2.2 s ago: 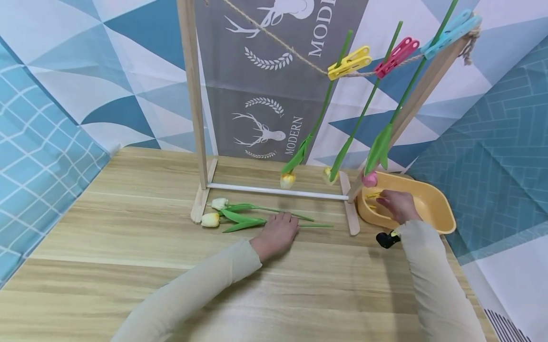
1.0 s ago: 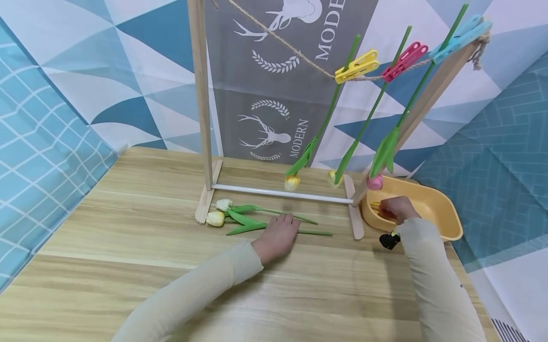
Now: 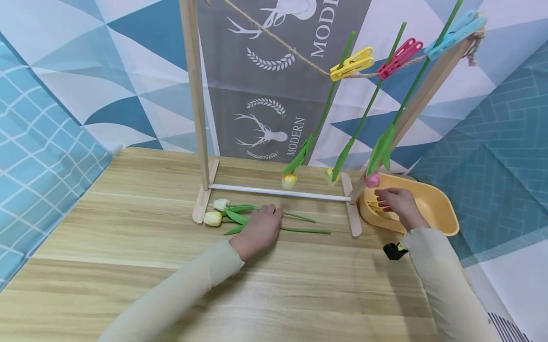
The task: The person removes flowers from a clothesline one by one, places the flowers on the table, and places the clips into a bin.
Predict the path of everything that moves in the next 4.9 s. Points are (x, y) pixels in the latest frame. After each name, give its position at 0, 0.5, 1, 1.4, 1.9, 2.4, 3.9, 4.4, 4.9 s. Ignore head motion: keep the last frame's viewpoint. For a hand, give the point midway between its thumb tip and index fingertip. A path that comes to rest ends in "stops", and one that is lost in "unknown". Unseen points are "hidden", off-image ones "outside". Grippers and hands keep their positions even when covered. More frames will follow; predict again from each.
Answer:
yellow-orange tulip: (314, 135) (314, 135) (314, 135) (314, 135) (314, 135) (314, 135) (318, 118) (304, 117) (278, 153)
yellow clothespin: (352, 65) (352, 65) (352, 65) (352, 65) (352, 65) (352, 65) (352, 66) (377, 53) (393, 90)
left hand: (273, 221) (267, 207) (271, 182) (280, 158) (305, 122) (316, 109) (325, 104) (307, 115) (300, 145)
right hand: (374, 192) (378, 181) (376, 152) (369, 112) (370, 66) (362, 51) (365, 49) (398, 36) (410, 80)

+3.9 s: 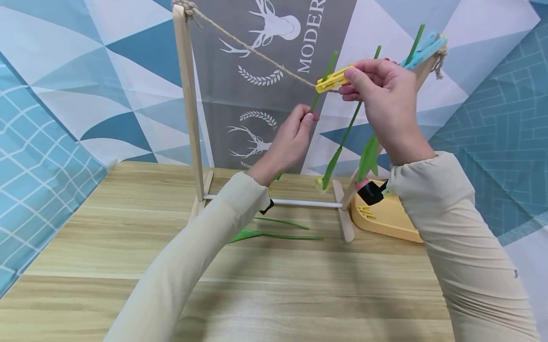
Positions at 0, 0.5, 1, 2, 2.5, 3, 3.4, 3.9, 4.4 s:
yellow-orange tulip: (303, 128) (290, 127) (268, 161) (244, 197) (244, 211) (244, 222) (244, 232) (245, 238) (250, 242)
yellow clothespin: (335, 80) (355, 68) (371, 101) (396, 157) (404, 175) (393, 188) (387, 195) (382, 199) (377, 199)
left hand: (311, 115) (295, 126) (290, 153) (278, 195) (282, 212) (283, 226) (283, 234) (282, 244) (282, 249)
right hand: (342, 67) (369, 56) (383, 93) (409, 156) (415, 175) (401, 188) (394, 195) (389, 198) (385, 197)

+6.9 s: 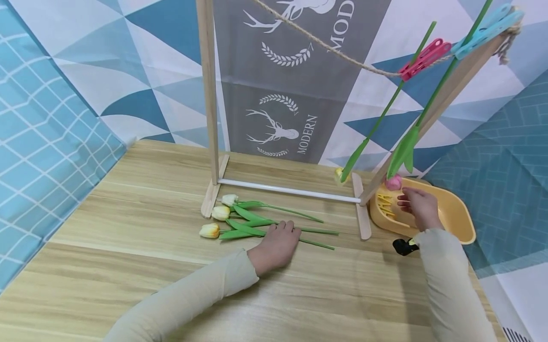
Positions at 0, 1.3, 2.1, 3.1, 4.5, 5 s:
yellow tulip: (369, 137) (369, 137) (373, 122) (369, 124) (300, 154) (283, 178)
red clothespin: (426, 59) (426, 59) (419, 60) (423, 64) (472, 98) (445, 160)
left hand: (288, 241) (347, 146) (389, 101) (396, 99) (341, 157) (317, 183)
right hand: (400, 189) (451, 97) (434, 34) (439, 46) (500, 91) (460, 157)

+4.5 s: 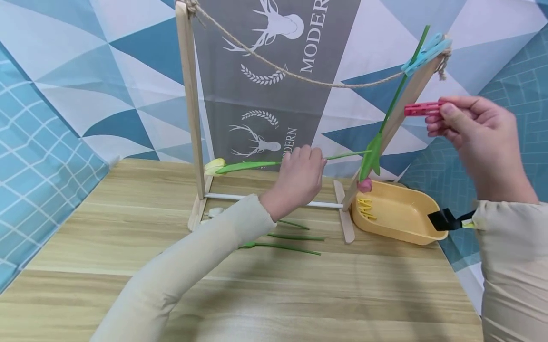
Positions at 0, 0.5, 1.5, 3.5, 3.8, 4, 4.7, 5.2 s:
yellow tulip: (281, 163) (265, 186) (246, 222) (243, 255) (243, 255) (258, 257) stops
red clothespin: (423, 109) (406, 162) (394, 213) hidden (388, 222) stops
left hand: (316, 164) (297, 190) (277, 228) (270, 264) (271, 263) (270, 262) (294, 214) (332, 153)
right hand: (439, 104) (418, 160) (401, 211) unknown

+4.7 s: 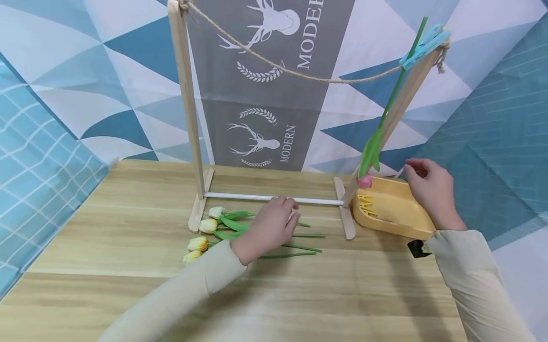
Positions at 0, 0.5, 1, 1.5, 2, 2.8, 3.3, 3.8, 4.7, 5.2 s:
pink tulip: (379, 128) (379, 128) (379, 128) (381, 127) (369, 128) (348, 120) (314, 142) (292, 163) (244, 250) (241, 266)
light blue clothespin: (425, 48) (425, 48) (425, 48) (419, 46) (423, 48) (449, 35) (478, 51) (438, 124) (398, 198) (389, 208)
left hand: (293, 212) (331, 151) (374, 101) (396, 86) (397, 85) (376, 100) (354, 127) (325, 164) (271, 255) (266, 276)
right hand: (406, 163) (435, 100) (453, 31) (429, 27) (436, 36) (474, 28) (502, 47) unknown

